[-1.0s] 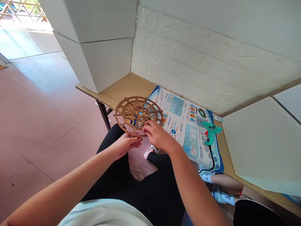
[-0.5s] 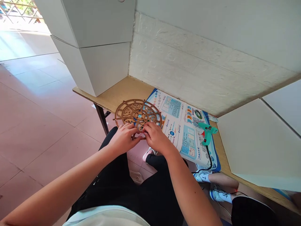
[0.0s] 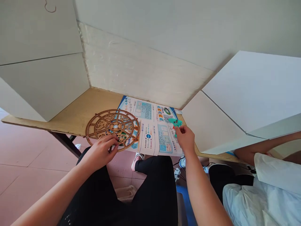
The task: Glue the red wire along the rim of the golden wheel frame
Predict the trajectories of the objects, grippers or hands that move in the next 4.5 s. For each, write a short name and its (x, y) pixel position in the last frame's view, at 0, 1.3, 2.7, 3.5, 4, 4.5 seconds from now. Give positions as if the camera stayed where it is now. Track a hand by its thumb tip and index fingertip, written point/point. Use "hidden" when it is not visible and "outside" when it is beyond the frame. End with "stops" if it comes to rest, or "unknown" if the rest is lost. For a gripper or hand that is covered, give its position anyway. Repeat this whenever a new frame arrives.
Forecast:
teal hot glue gun: (177, 125) (139, 149) (138, 152) (141, 151) (142, 150) (144, 149)
left hand: (118, 144)/(118, 147) (122, 152)/(127, 141) stops
right hand: (173, 126)/(176, 126) (140, 155)/(141, 158) (141, 157)/(143, 158) (144, 156)/(146, 158) (145, 154)/(148, 158) (146, 154)/(148, 157)

